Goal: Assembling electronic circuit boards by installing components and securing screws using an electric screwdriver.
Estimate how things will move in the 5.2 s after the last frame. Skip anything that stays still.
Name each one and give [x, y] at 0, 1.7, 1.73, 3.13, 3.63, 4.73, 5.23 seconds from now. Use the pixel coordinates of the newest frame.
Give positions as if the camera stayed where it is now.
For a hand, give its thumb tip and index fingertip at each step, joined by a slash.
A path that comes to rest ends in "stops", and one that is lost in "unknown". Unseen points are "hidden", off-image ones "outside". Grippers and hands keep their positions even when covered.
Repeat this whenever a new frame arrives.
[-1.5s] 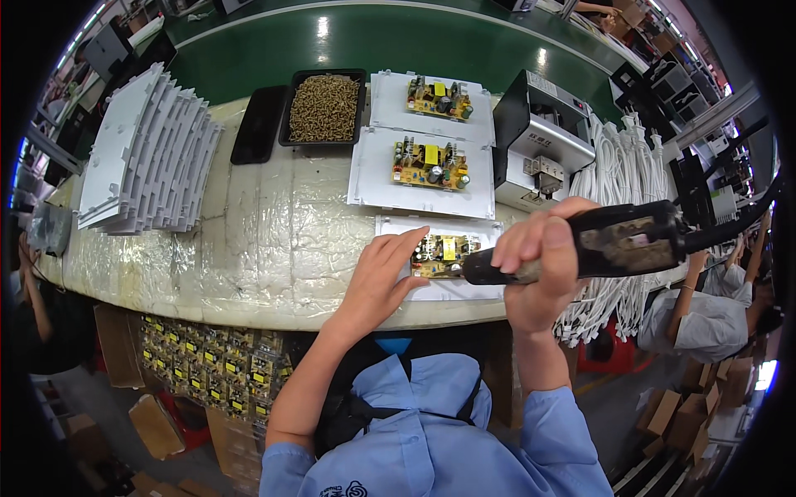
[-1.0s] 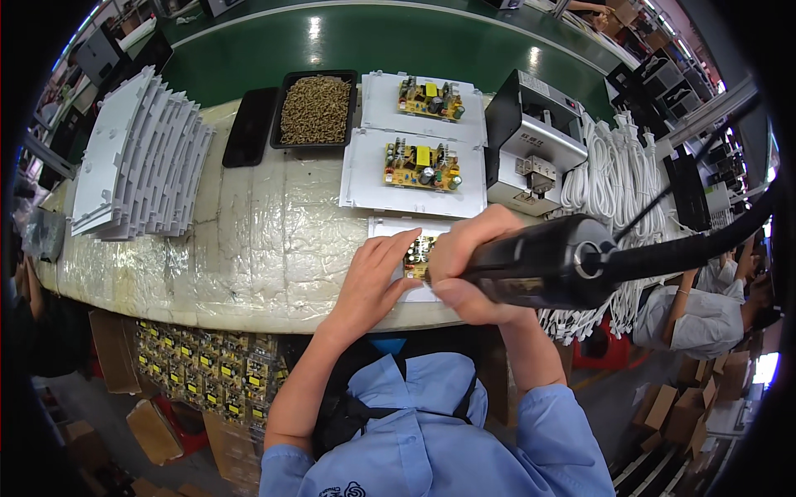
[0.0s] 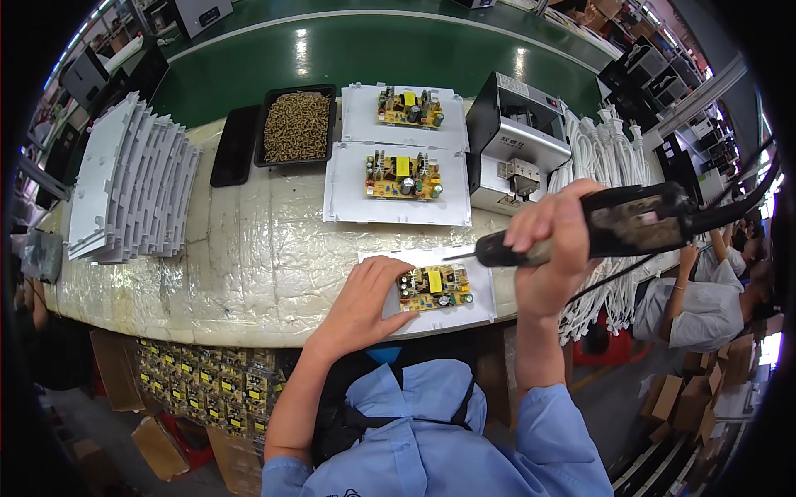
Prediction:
black electric screwdriver: [591, 229] [571, 156] stops
white plastic panel: [427, 291] [410, 303] [407, 288] [410, 116] [406, 132] [403, 131] [394, 131]
yellow circuit board: [434, 287] [406, 269] [406, 269] hidden hidden hidden hidden
left hand: [412, 314]/[409, 269] [350, 310]/[376, 280] [329, 291]/[366, 275] [350, 110]/[361, 114] [355, 136]/[352, 119] [348, 153]/[336, 132] [340, 159]/[318, 131]
right hand: [559, 197]/[560, 199] [488, 307]/[481, 264] [484, 293]/[477, 254] [477, 138]/[460, 134] [478, 160]/[463, 148] [475, 165]/[481, 150] [461, 183]/[468, 161]

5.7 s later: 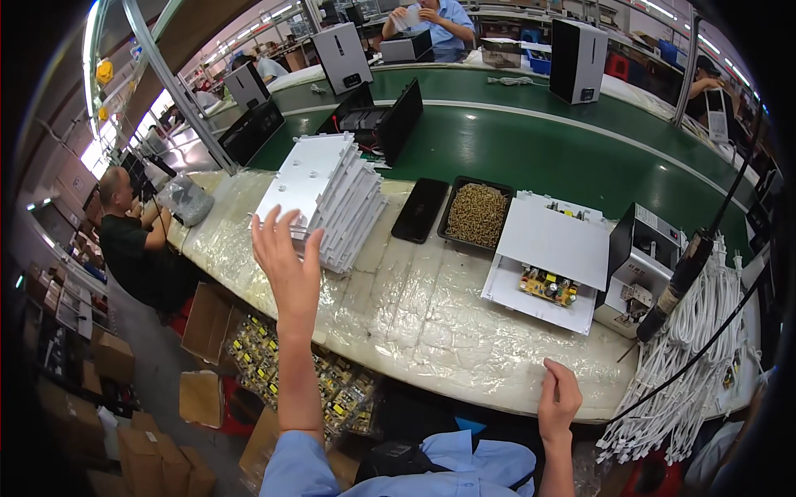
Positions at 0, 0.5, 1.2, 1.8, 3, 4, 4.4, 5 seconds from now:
black electric screwdriver: [675, 286] [675, 286] [675, 286] [675, 286] [675, 286] [675, 286] [675, 286] [698, 301]
white plastic panel: [302, 181] [411, 322] [508, 346] [504, 344] [506, 350] [509, 358] stops
yellow circuit board: hidden hidden hidden [342, 409] [516, 356] stops
left hand: [312, 230]/[296, 213] [419, 389]/[428, 377] [458, 423]/[463, 406] [344, 414]/[335, 404] [459, 373]/[467, 349] [492, 378]/[505, 328] stops
right hand: [552, 372]/[551, 362] [505, 388]/[501, 371] [555, 358]/[558, 339] [539, 369]/[535, 351] [533, 366]/[534, 342] [536, 365]/[546, 340] [637, 325]/[657, 302] [693, 271]/[694, 266]

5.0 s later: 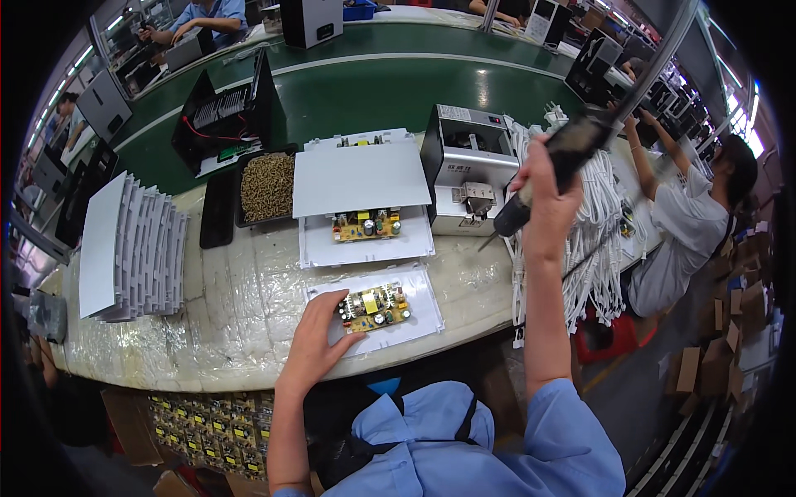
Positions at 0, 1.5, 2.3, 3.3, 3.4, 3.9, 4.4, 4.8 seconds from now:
black electric screwdriver: [553, 171] [503, 234] [477, 252] [487, 262] [480, 261] [480, 269] [590, 176] [558, 205]
white plastic panel: [374, 312] [379, 304] hidden [374, 306] [374, 306] [375, 305] [389, 301] [390, 301]
yellow circuit board: [373, 307] [381, 297] hidden [380, 299] [380, 299] [379, 299] [391, 295] [392, 296]
right hand: [532, 144]/[532, 138] [444, 234]/[449, 210] [401, 319]/[398, 277] [419, 352]/[408, 305] [418, 354]/[401, 307] [419, 348]/[423, 312] [560, 142]/[561, 137] [528, 174]/[528, 162]

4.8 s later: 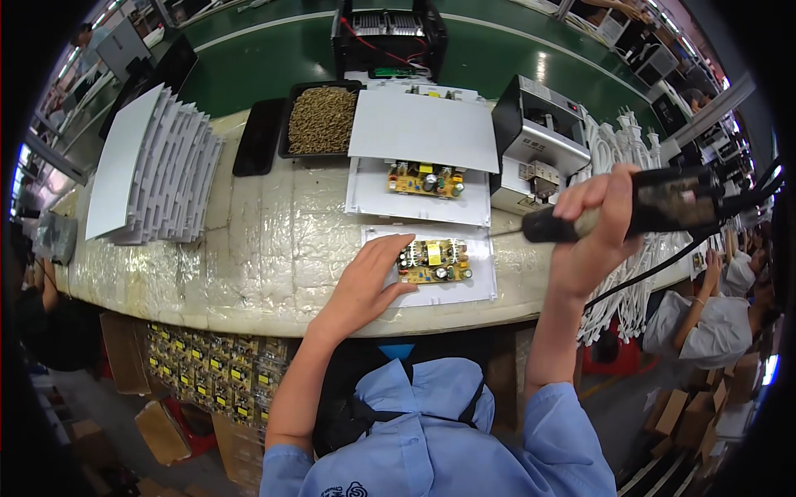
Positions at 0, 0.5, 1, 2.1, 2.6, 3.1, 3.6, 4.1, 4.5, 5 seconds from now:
black electric screwdriver: [624, 209] [532, 234] [504, 250] [572, 209] [554, 206] [541, 207] [526, 207] [520, 212] stops
white plastic panel: [429, 266] [423, 263] [421, 262] [433, 282] stops
yellow circuit board: [433, 261] [428, 261] [420, 261] [438, 279] stops
left hand: [414, 287]/[410, 236] [415, 287]/[411, 237] [414, 287]/[412, 236] [419, 305]/[417, 259] [420, 306]/[421, 260] stops
right hand: [613, 170]/[612, 159] [480, 219]/[493, 197] [409, 262]/[436, 248] [545, 184]/[546, 169] [510, 188]/[517, 177] [507, 189]/[517, 176] [503, 192]/[510, 177] [474, 214]/[500, 195] [482, 249]/[503, 207] [483, 297]/[478, 249]

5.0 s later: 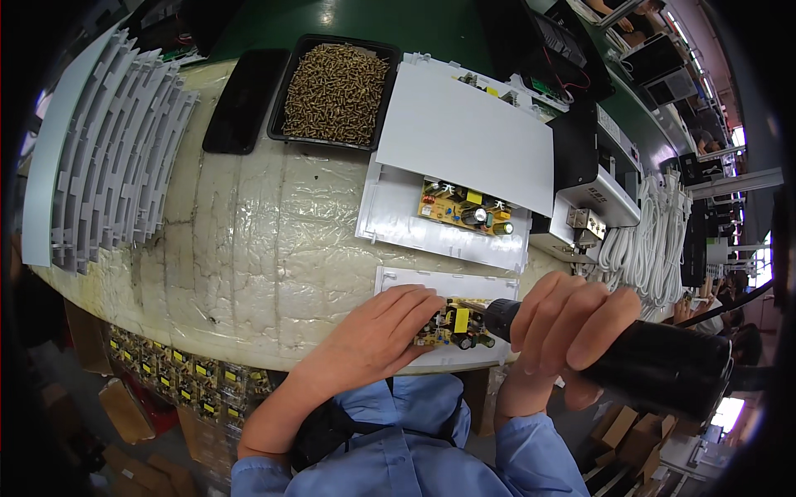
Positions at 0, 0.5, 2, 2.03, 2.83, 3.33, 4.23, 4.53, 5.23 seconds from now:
black electric screwdriver: [616, 350] [612, 354] [617, 233] [617, 229] [623, 212] stops
white plastic panel: [446, 319] hidden [492, 137] [488, 136] [480, 136] stops
yellow circuit board: [456, 324] hidden [497, 127] [495, 128] [502, 130] stops
white plastic panel: [55, 144] [55, 144] [55, 144] [55, 144] [69, 138] hidden [416, 329] [422, 316] [422, 303]
right hand: [549, 424]/[559, 372] [571, 428]/[575, 381] [604, 239]/[621, 222] [599, 241]/[619, 224] [482, 306]/[483, 296] [459, 314]/[460, 306] [428, 310]/[416, 292] [426, 342]/[415, 317] [430, 321]/[420, 296]

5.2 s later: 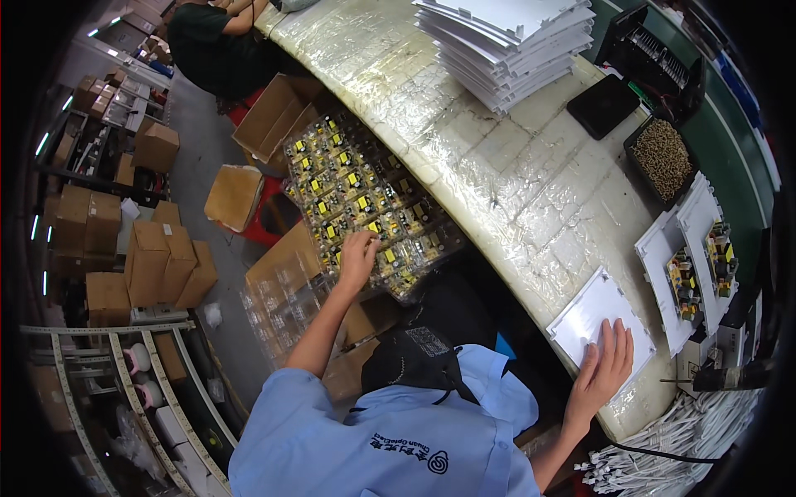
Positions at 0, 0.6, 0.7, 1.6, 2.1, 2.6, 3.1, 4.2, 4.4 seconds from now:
black electric screwdriver: [728, 378] [728, 378] [728, 378] [728, 378] [728, 378] [734, 374] hidden [705, 427] [705, 426]
white plastic panel: [601, 333] [600, 341] [603, 343] [610, 340] [611, 338] [617, 338] [622, 340] hidden hidden
yellow circuit board: [371, 236] [363, 217] [375, 203] [609, 341] [611, 337] [619, 337] [622, 339] hidden hidden
left hand: [377, 242]/[374, 237] [357, 226]/[355, 222] [368, 219]/[367, 212] [579, 350]/[623, 318] [579, 343]/[624, 308] [588, 342]/[628, 309] [591, 340]/[634, 310] unknown
right hand: [599, 348]/[610, 325] [594, 353]/[606, 333] [594, 355]/[606, 335] [603, 376]/[621, 363] [648, 382]/[672, 374] [756, 350]/[754, 354] unknown

